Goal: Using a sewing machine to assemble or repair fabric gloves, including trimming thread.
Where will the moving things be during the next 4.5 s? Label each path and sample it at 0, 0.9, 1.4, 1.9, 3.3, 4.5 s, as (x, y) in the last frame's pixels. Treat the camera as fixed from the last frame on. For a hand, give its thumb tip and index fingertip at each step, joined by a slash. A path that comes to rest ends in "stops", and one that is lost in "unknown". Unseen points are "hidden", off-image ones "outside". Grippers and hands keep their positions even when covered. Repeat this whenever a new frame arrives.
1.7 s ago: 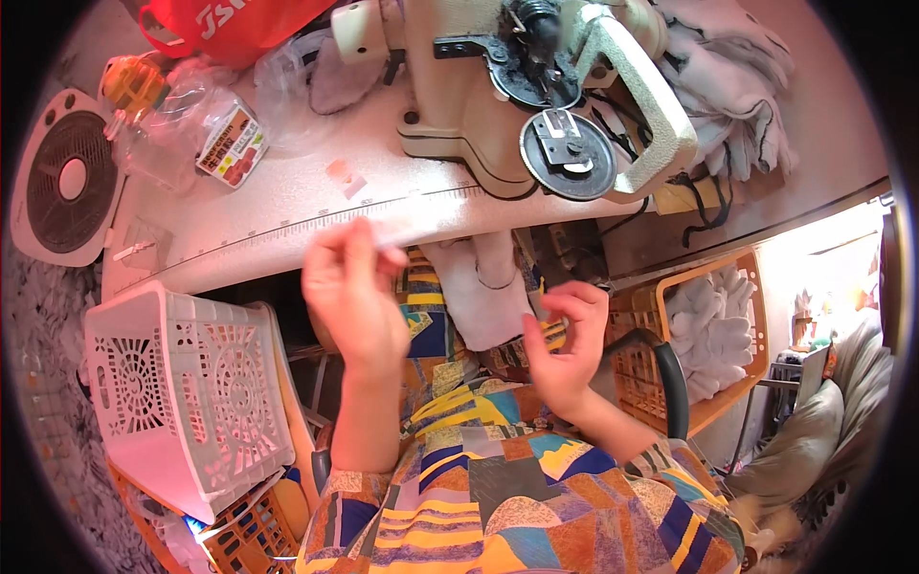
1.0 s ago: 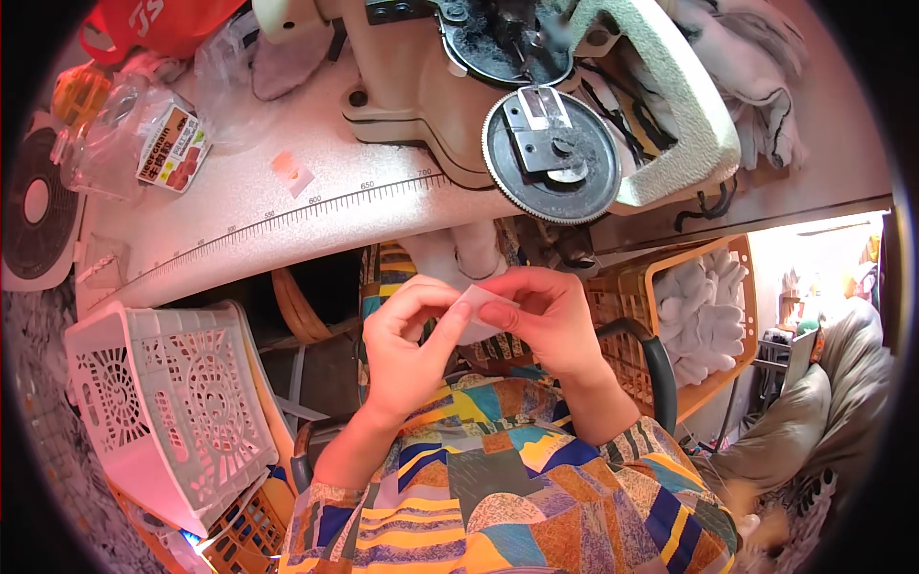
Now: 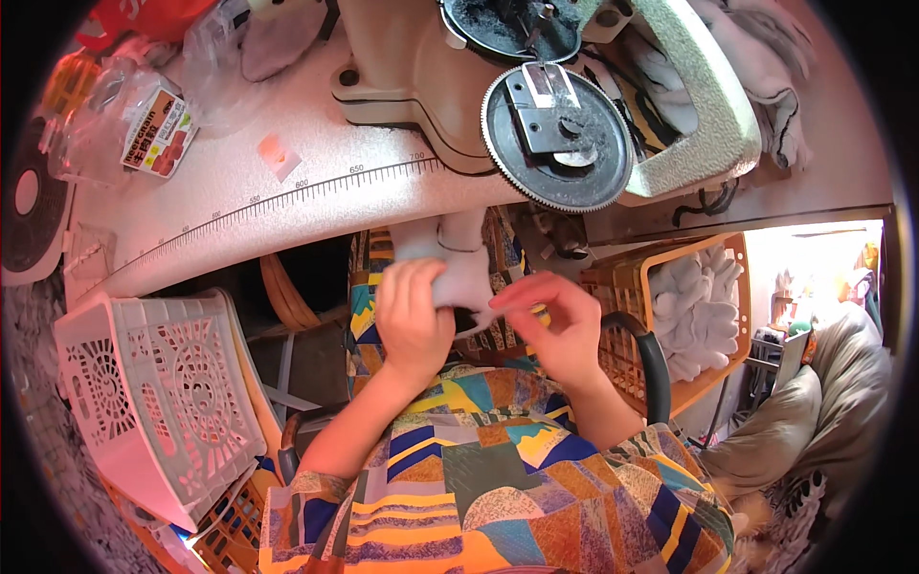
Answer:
small white fabric label: (481, 320) (488, 332) (469, 331) (450, 183) hidden hidden
white fleece glove with dark lining: (448, 264) (458, 323) (458, 294) (441, 138) (508, 103) (455, 306)
left hand: (433, 298)/(439, 260) (450, 306)/(447, 301) (448, 286)/(441, 278) (433, 134)/(420, 129) (436, 136)/(390, 129) (467, 320)/(476, 311)
right hand: (501, 319)/(505, 302) (467, 309)/(477, 301) (460, 300)/(467, 286) (546, 168)/(521, 132) (540, 143)/(543, 111) (479, 332)/(478, 317)

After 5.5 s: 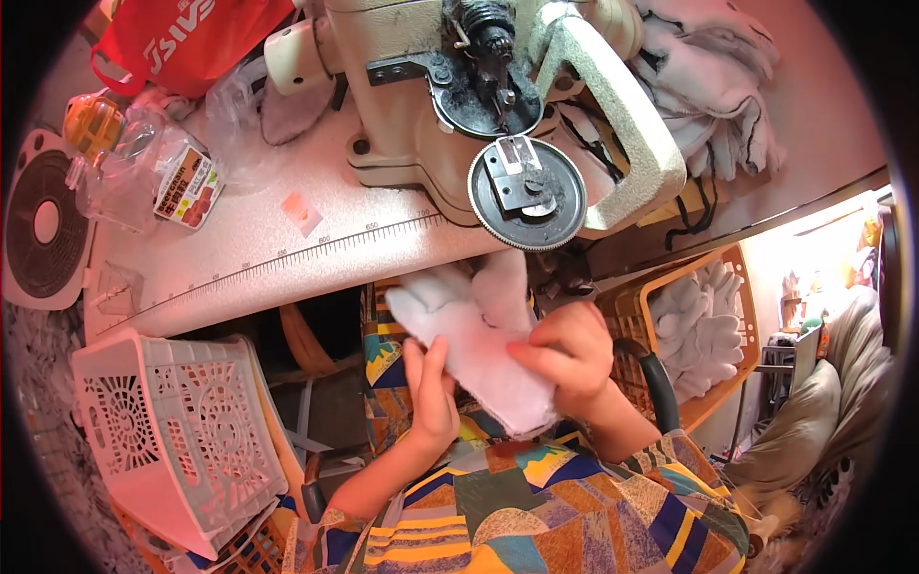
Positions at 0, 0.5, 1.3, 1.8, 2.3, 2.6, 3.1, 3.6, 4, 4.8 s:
white fleece glove with dark lining: (481, 342) (456, 339) (458, 329) (460, 358) (463, 346) (458, 353) (465, 359) (485, 377) (485, 374) (495, 331)
left hand: (432, 342)/(440, 326) (437, 334)/(445, 312) (523, 379)/(513, 368) (554, 402)/(563, 385) (564, 425)/(564, 414) (562, 429)/(567, 413) (571, 446)/(548, 439) (377, 355)/(390, 337) (371, 373)/(398, 298) (426, 316)/(432, 299)
right hand: (529, 366)/(521, 348) (554, 394)/(556, 380) (537, 349)/(508, 332) (447, 312)/(411, 322) (477, 276)/(447, 272) (543, 278)/(462, 267) (509, 310)/(458, 278) (460, 421)/(425, 371) (454, 407)/(415, 380) (564, 364)/(588, 334)

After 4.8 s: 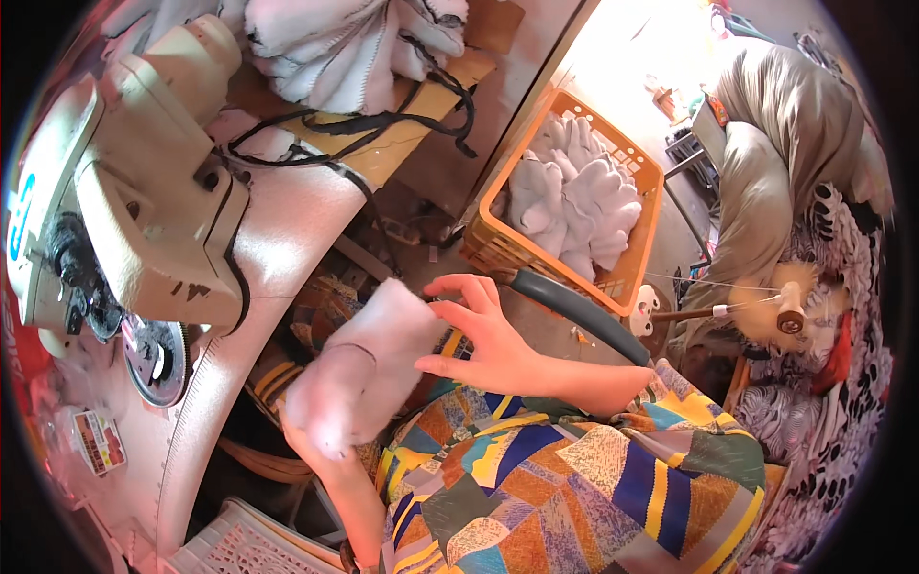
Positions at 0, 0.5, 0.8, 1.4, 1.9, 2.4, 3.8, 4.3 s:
white fleece glove with dark lining: (362, 366) (582, 199) (568, 220) (555, 185) (555, 193) (555, 193) hidden hidden
white fleece glove with dark lining: hidden hidden hidden hidden hidden outside (381, 386) (360, 459)
left hand: (302, 398)/(300, 377) (309, 379)/(331, 382) (319, 380)/(337, 385) (328, 378)/(344, 382) (334, 377)/(347, 379) (353, 367)/(363, 368) (371, 406)/(348, 384) (299, 414)/(311, 395)
right hand: (427, 358)/(430, 312) (666, 175)/(651, 167) (595, 236)/(604, 223) (564, 201)/(564, 181) (519, 254)/(507, 256) outside (500, 279)/(477, 304) (445, 417)/(403, 403)

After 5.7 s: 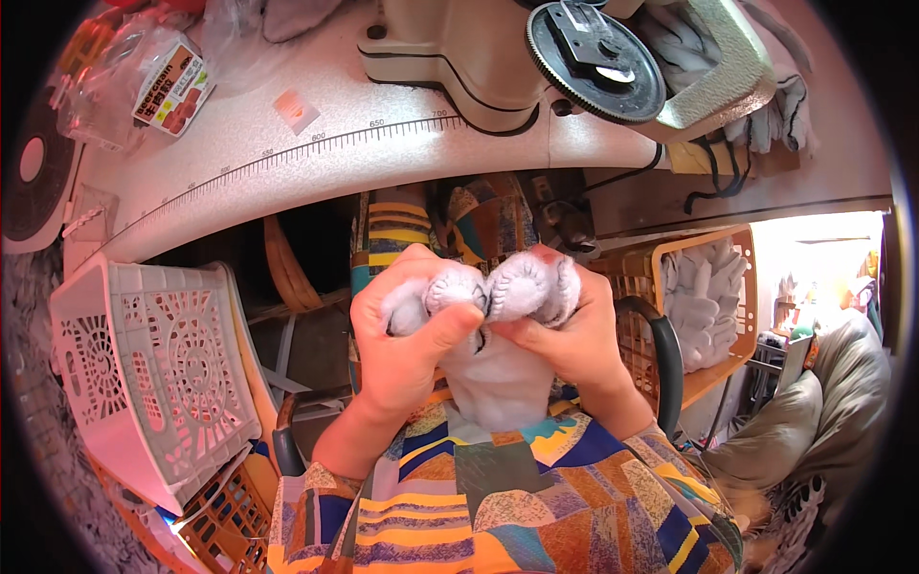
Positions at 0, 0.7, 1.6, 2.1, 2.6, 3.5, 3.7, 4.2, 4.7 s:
white fleece glove with dark lining: (491, 337) (478, 327) (412, 334) (419, 342) (417, 330) (435, 286) (438, 286) (481, 305) (516, 293)
left hand: (475, 307)/(469, 283) (450, 260)/(440, 260) (393, 247)/(388, 242) (412, 246)/(415, 236) (409, 240)/(404, 227) (446, 330)/(435, 298) (418, 311)/(417, 286) (502, 368)/(503, 351) (458, 306)/(436, 301)
right hand: (489, 322)/(508, 293) (481, 328)/(487, 291) unknown

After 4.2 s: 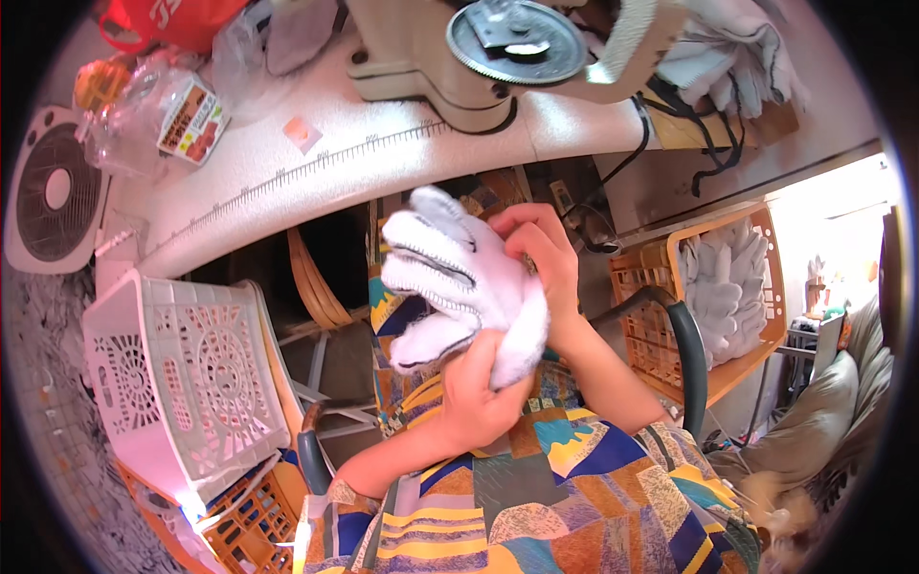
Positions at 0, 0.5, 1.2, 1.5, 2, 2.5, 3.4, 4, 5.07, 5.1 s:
white fleece glove with dark lining: (467, 287) (448, 255) (459, 341) (450, 322) (472, 305) (446, 280) (478, 299) (480, 302) (504, 305) (507, 309)
left hand: (511, 360)/(509, 342) (451, 293)/(426, 287) (395, 302)/(422, 290) (420, 348)/(405, 311) (476, 299)/(454, 300) (431, 269)/(398, 243) (483, 316)/(454, 296) (462, 329)/(459, 283) (494, 347)/(486, 320) (514, 365)/(506, 338)
right hand: (499, 260)/(503, 243) (502, 255)/(501, 209) (512, 298)/(461, 278) (522, 347)/(485, 265) (477, 292)/(484, 272) (474, 322)/(446, 229) (490, 262)/(505, 225) (478, 289)/(472, 228) (484, 288)/(488, 233) (484, 275)/(494, 225)

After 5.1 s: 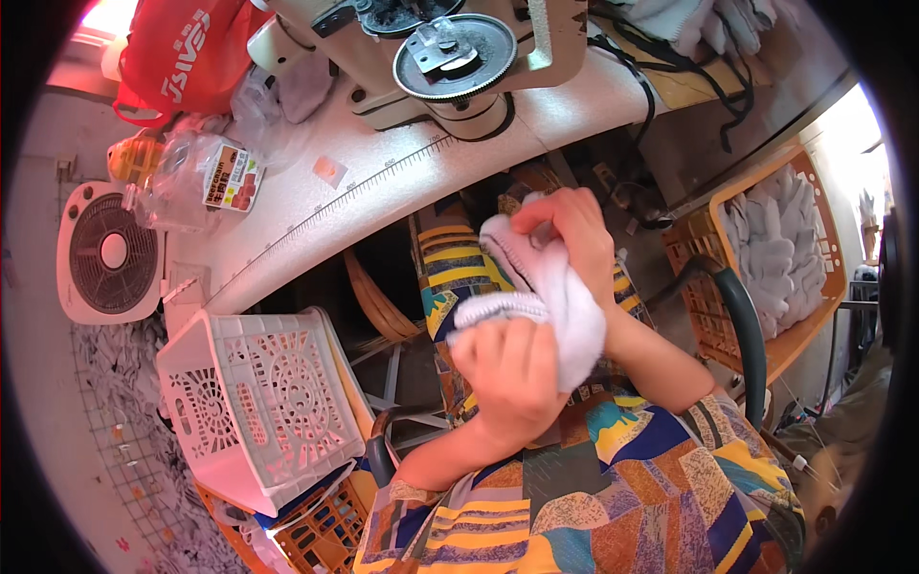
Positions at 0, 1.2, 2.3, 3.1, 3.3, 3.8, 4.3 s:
white fleece glove with dark lining: (543, 298) (526, 269) (529, 275) (568, 250) (570, 271) (570, 261) (513, 250)
left hand: (557, 352)/(544, 327) (513, 260)/(470, 227) (534, 297)/(527, 266) (546, 248)/(535, 223) (554, 254)/(550, 230) (576, 307)/(576, 268) (606, 318)/(602, 304)
right hand: (519, 268)/(515, 220) (550, 279)/(535, 230) (535, 269)/(535, 229) (569, 268)/(562, 163) (589, 275)/(545, 193) (564, 233)/(574, 171) (561, 275)/(554, 248)

